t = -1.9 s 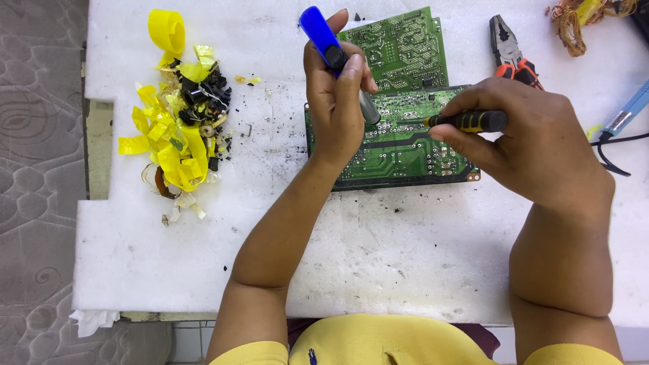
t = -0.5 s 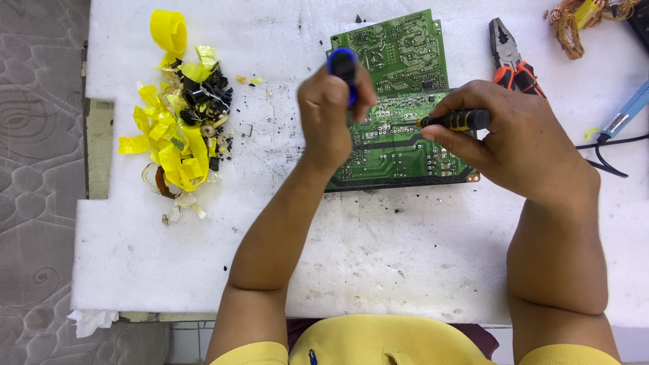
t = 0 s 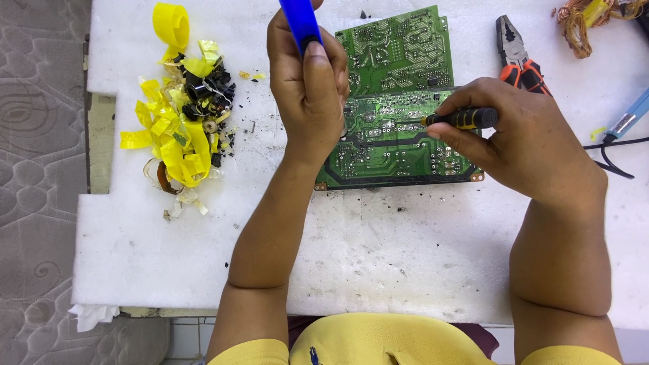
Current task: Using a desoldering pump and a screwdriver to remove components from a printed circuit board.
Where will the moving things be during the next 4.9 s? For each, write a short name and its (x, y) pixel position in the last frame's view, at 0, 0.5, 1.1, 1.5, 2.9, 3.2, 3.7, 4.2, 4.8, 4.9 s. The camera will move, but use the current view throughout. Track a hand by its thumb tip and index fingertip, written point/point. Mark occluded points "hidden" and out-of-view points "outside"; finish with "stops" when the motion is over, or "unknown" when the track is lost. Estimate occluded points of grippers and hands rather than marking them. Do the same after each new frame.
blue and silver desoldering pump: (311, 46) (341, 55) (376, 67) (411, 79) (403, 85) (318, 78) (336, 57) (352, 66) (388, 57) (384, 60)
black and yellow screwdriver: (448, 120) (454, 131) (444, 133) (441, 132) stops
left hand: (321, 45)/(322, 10) (351, 47)/(361, 28) (396, 68)/(405, 48) (426, 92)/(435, 44) (421, 100)/(428, 56) (296, 58)/(340, 101) (342, 47)/(351, 18) (353, 55)/(372, 28) (405, 69)/(402, 23) (401, 67)/(400, 23)
right hand: (433, 133)/(445, 112) (436, 144)/(452, 123) (425, 147)/(436, 127) (424, 148)/(436, 126) (427, 145)/(437, 126) stops

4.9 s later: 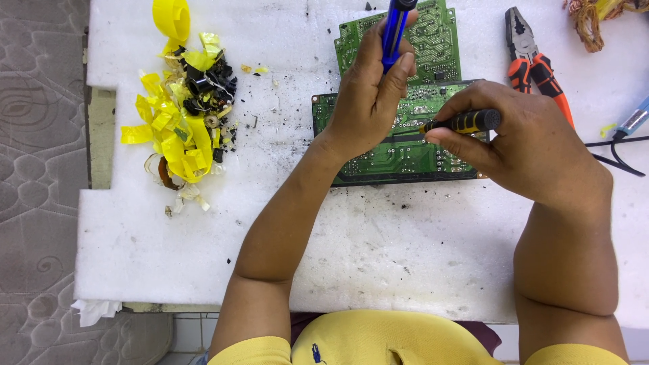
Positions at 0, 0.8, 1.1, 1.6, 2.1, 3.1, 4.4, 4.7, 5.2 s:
blue and silver desoldering pump: (390, 53) (323, 74) (337, 57) (350, 53) (364, 53) (310, 63) (348, 45) (393, 59) (395, 100)
black and yellow screwdriver: (449, 124) (450, 123) (449, 123) (449, 123) (448, 123) (450, 123) (449, 123) (450, 123) (460, 104)
left hand: (408, 61)/(408, 14) (287, 47)/(352, 92) (334, 36)/(370, 40) (356, 52)/(367, 28) (370, 54)/(386, 33) (285, 25)/(330, 82) (345, 37)/(376, 32) (409, 76)/(412, 41) (393, 65)/(420, 85)
right hand: (433, 137)/(444, 120) (433, 136)/(444, 119) (431, 138)/(443, 119) (432, 138)/(441, 119) (430, 138)/(441, 120) (433, 136)/(443, 117) (431, 137)/(443, 118) (432, 137)/(444, 118) (429, 116)/(457, 97)

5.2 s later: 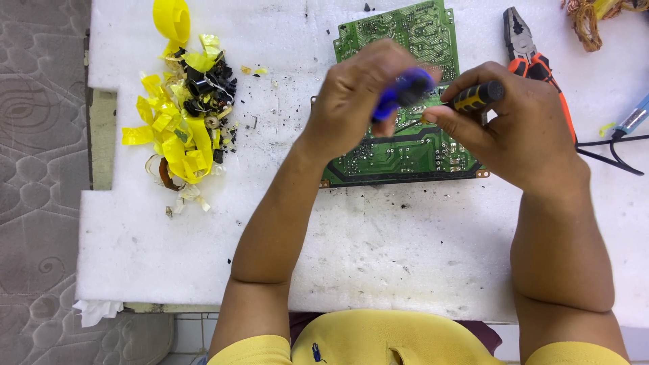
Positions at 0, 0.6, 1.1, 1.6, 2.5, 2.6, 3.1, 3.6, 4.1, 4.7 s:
blue and silver desoldering pump: (393, 99) (427, 104) (469, 86) (482, 74) (487, 70) (482, 71) (485, 96) (532, 121) (542, 117) (504, 123)
black and yellow screwdriver: (458, 103) (405, 61) (370, 48) (359, 48) (361, 47) (364, 48) (352, 56) (322, 107) (306, 103) (301, 105)
left hand: (392, 64)/(418, 84) (419, 68)/(429, 42) (390, 51)/(389, 51) (379, 50)/(374, 29) (379, 52)/(367, 31) (380, 54)/(369, 33) (368, 61)/(364, 47) (306, 106)/(308, 90) (278, 103)/(284, 90) (269, 104)/(276, 92)
right hand: (428, 116)/(455, 97) (412, 159)/(422, 78) (463, 85)/(469, 74) (481, 61)/(498, 45) (491, 56)/(486, 55) (485, 59)/(480, 59) (489, 93)/(487, 83) (553, 118)/(554, 110) (579, 111)/(572, 111) (542, 119)/(532, 112)

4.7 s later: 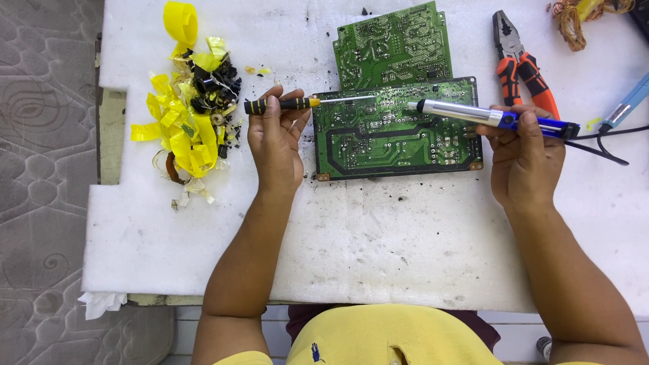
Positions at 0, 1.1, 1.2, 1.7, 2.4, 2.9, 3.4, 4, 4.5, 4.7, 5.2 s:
blue and silver desoldering pump: (493, 119) (510, 119) (514, 119) (501, 133) (535, 132) (526, 129) (489, 125) (508, 118) (454, 146) (465, 147) (462, 142)
black and yellow screwdriver: (301, 103) (312, 106) (318, 110) (340, 127) (343, 129) (343, 128) (339, 128) (334, 124) (302, 120) (304, 120) (308, 123)
left hand: (272, 102)/(278, 91) (294, 108)/(296, 93) (306, 113)/(306, 96) (336, 134)/(336, 114) (342, 137)/(341, 119) (343, 136)/(342, 119) (342, 133)/(336, 115) (338, 127)/(330, 110) (307, 118)/(296, 98) (312, 118)/(302, 98) (318, 123)/(306, 101)
right hand: (527, 114)/(518, 108) (540, 116)/(540, 110) (542, 119)/(541, 112) (526, 137)/(525, 128) (569, 122)/(566, 120) (557, 127)/(554, 119) (508, 137)/(509, 123) (525, 133)/(527, 118) (477, 157)/(472, 140) (491, 151)/(484, 137) (488, 150)/(480, 133)

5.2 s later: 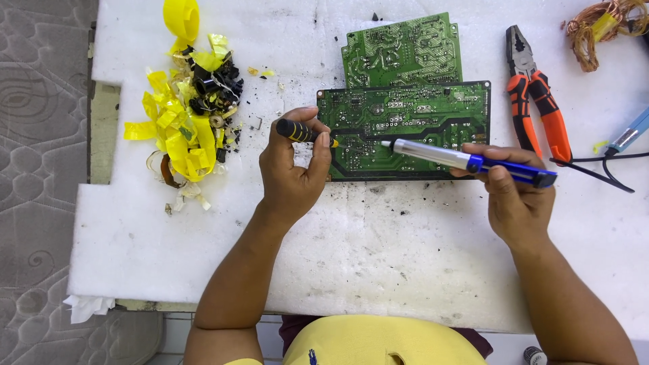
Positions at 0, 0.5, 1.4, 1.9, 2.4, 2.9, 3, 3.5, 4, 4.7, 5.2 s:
blue and silver desoldering pump: (469, 162) (479, 167) (508, 146) (488, 154) (505, 148) (512, 143) (498, 146) (502, 140) (501, 145) (503, 152) (521, 146)
black and yellow screwdriver: (313, 137) (314, 139) (331, 143) (340, 143) stops
left hand: (323, 136)/(313, 114) (325, 138)/(314, 116) (336, 145)/(324, 127) (347, 147)/(341, 132) stops
right hand: (496, 173)/(489, 154) (508, 171)/(497, 154) (536, 151)/(530, 135) (515, 164)/(510, 148) (533, 158)/(531, 142) (542, 156)/(540, 137) (527, 162)/(521, 141) (532, 155)/(530, 138) (533, 159)/(527, 141) (539, 160)/(527, 142) (559, 152)/(548, 137)

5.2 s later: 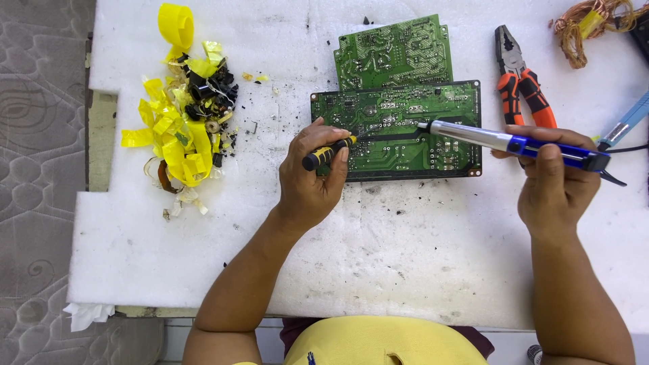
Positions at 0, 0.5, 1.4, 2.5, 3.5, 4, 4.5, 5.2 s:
blue and silver desoldering pump: (512, 143) (507, 151) (512, 144) (506, 140) (445, 150) (447, 149) (453, 147) (447, 159)
black and yellow screwdriver: (337, 148) (336, 148) (337, 148) (338, 147) (313, 138) stops
left hand: (343, 151)/(337, 136) (344, 151)/(338, 137) (343, 151)/(339, 137) (344, 151)/(340, 137) (320, 138)/(311, 125) stops
right hand: (549, 147)/(539, 133) (545, 150)/(531, 138) (551, 146)/(540, 134) (544, 142)/(535, 130) (477, 168)/(464, 147) (478, 168)/(466, 146) (483, 167)/(471, 144) (480, 174)/(466, 156)

